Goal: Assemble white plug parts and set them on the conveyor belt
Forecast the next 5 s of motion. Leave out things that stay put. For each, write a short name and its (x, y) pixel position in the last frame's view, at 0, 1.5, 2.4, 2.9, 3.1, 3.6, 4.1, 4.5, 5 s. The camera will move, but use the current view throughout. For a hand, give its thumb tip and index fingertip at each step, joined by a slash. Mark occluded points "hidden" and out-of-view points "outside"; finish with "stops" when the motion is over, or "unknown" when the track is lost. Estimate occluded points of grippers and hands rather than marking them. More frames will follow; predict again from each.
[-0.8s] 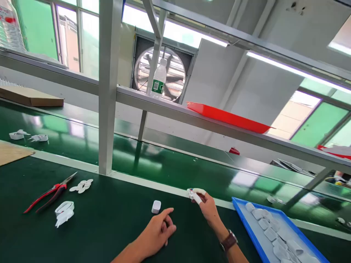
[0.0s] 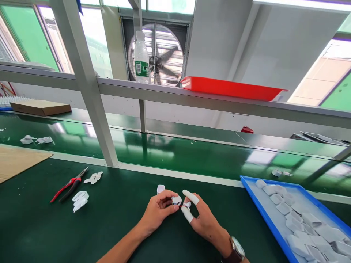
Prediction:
white plug shell: (161, 189) (177, 202) (179, 206) (180, 204) stops
white pronged plug insert with wires: (180, 202) (184, 207) (188, 211) (187, 210) (187, 210) (186, 212) (186, 212) (187, 211) (183, 208)
left hand: (179, 207)/(177, 197) (176, 205)/(181, 195) (178, 211)/(185, 199) (178, 211)/(183, 204) (179, 211)/(184, 204) (178, 210)/(184, 203) (178, 211)/(182, 203) (180, 211)/(183, 202) (178, 210)/(183, 199)
right hand: (186, 207)/(183, 191) (190, 214)/(185, 204) (187, 216)/(181, 204) (188, 214)/(181, 205) (187, 214)/(179, 205) (185, 213)/(182, 205) (186, 214)/(181, 202) (186, 214)/(184, 201) (186, 211)/(180, 201)

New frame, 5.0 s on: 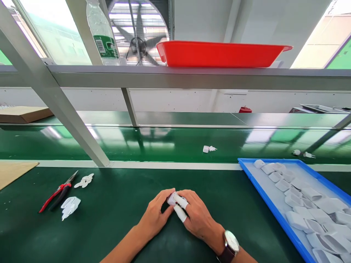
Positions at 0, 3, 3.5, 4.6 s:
white plug shell: (171, 199) (27, 154) stops
white pronged plug insert with wires: (180, 200) (34, 150) stops
left hand: (174, 204)/(177, 192) (172, 182)/(173, 177) (160, 150)/(157, 145) (173, 202)/(178, 198)
right hand: (180, 205)/(172, 196) (188, 208)/(185, 202) (184, 201)/(180, 198) (268, 207)/(251, 196)

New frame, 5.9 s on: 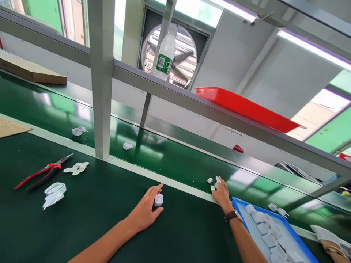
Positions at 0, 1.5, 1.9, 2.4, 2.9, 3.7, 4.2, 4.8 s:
white plug shell: (159, 199) (158, 197) (158, 197) (168, 206) (175, 215) (174, 221) stops
white pronged plug insert with wires: (214, 182) (189, 221) (200, 214) (209, 231) (204, 227) (205, 230) (206, 228) (212, 232)
left hand: (160, 205)/(164, 185) (177, 224)/(176, 205) (165, 212)/(166, 190) (165, 211)/(170, 200) (170, 218)/(180, 211) (173, 225)/(181, 218) (176, 227)/(178, 216) (177, 229)/(177, 215)
right hand: (213, 186)/(214, 180) (180, 226)/(179, 212) (185, 221)/(185, 209) (188, 228)/(186, 219) (185, 230)/(184, 218) (182, 233)/(177, 219) stops

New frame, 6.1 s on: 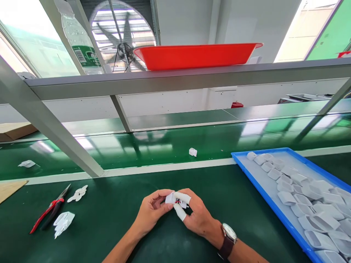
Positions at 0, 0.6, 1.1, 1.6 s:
white plug shell: (170, 198) (171, 197) (165, 192) (147, 157)
white pronged plug insert with wires: (180, 202) (179, 203) (172, 200) (151, 157)
left hand: (172, 205)/(173, 194) (169, 203)/(171, 194) (165, 197)/(168, 186) (150, 154)/(148, 154)
right hand: (178, 205)/(173, 196) (175, 197)/(172, 197) (181, 200)/(175, 191) (181, 207)/(177, 206)

